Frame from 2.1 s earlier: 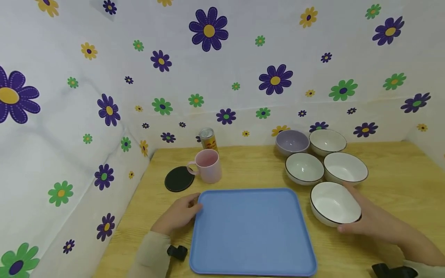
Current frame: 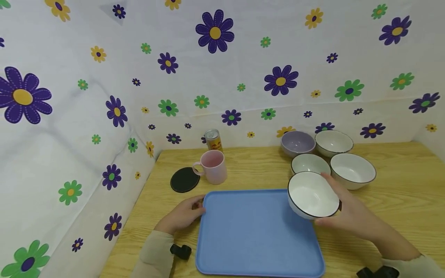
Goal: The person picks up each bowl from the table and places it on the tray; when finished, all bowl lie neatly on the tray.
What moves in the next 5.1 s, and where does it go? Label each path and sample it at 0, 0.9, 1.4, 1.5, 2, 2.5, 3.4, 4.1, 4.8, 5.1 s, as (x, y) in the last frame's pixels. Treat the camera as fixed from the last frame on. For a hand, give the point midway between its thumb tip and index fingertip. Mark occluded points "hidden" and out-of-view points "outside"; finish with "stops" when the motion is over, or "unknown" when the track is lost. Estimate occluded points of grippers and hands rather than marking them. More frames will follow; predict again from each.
small white bowl with dark rim: (314, 196) (279, 196) (262, 198) (260, 198) (246, 200) (238, 202) (222, 203) (218, 204) stops
right hand: (316, 194) (282, 191) (265, 192) (263, 192) (251, 194) (243, 195) (223, 198) (220, 200) (225, 195) (237, 189)

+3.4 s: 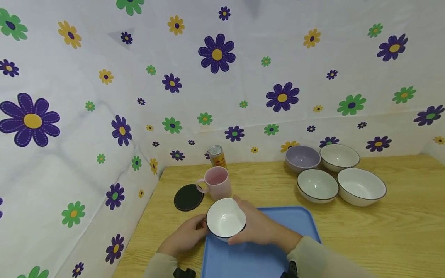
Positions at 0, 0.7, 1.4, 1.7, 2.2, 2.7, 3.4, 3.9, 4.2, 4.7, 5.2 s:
wide white bowl with dark rim: (362, 186) (362, 186) (362, 186) (362, 186) (362, 186) (362, 186) (362, 186) (361, 185) (362, 185) (371, 183) (363, 176)
right hand: (228, 215) (224, 217) (230, 212) (242, 205) (298, 176) (362, 163) (369, 178) (361, 181) (361, 181) (369, 178) (360, 172)

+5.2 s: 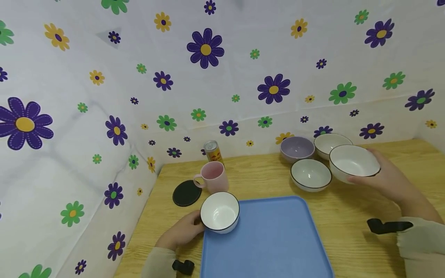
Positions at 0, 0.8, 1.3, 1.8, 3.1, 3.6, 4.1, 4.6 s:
wide white bowl with dark rim: (354, 164) (340, 159) (306, 172) (285, 190) (244, 250) (232, 255) (225, 257) (222, 259)
right hand: (352, 160) (341, 156) (309, 168) (287, 185) (247, 243) (235, 244) (228, 248) (226, 250)

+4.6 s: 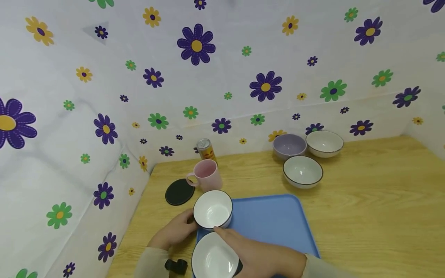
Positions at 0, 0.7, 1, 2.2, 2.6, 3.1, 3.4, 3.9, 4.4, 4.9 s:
pale gray bowl with dark rim: (302, 171) (302, 171) (302, 171) (302, 171) (302, 172) (301, 171) (299, 169) (296, 169) (281, 175) (266, 190)
right hand: (219, 249) (236, 226) (257, 190) (299, 167) (300, 169) (301, 167) (300, 165) (297, 166) (281, 172) (267, 188)

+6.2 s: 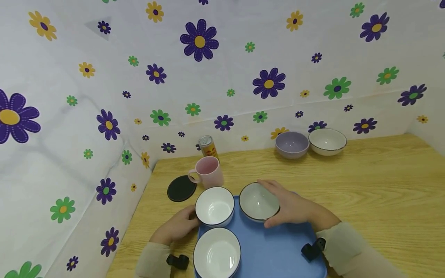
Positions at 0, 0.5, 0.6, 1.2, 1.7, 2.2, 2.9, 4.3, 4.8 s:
cream bowl with speckled rim: (327, 141) (327, 141) (327, 141) (327, 141) (327, 141) (327, 141) (326, 140) (323, 160) (304, 181)
right hand: (258, 198) (256, 198) (257, 197) (281, 175) (319, 151) (327, 137) (329, 137) (325, 158) (305, 179)

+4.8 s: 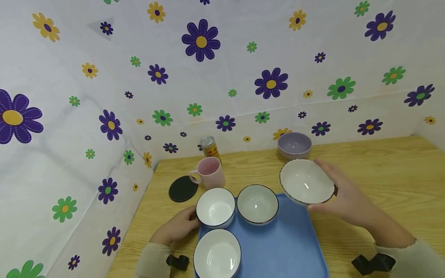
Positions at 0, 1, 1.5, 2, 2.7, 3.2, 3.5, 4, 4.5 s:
cream bowl with speckled rim: (307, 183) (277, 248) (274, 255) (272, 256) stops
right hand: (308, 181) (279, 237) (274, 248) (270, 250) (268, 251) (278, 227) (289, 207) (308, 166) (306, 142)

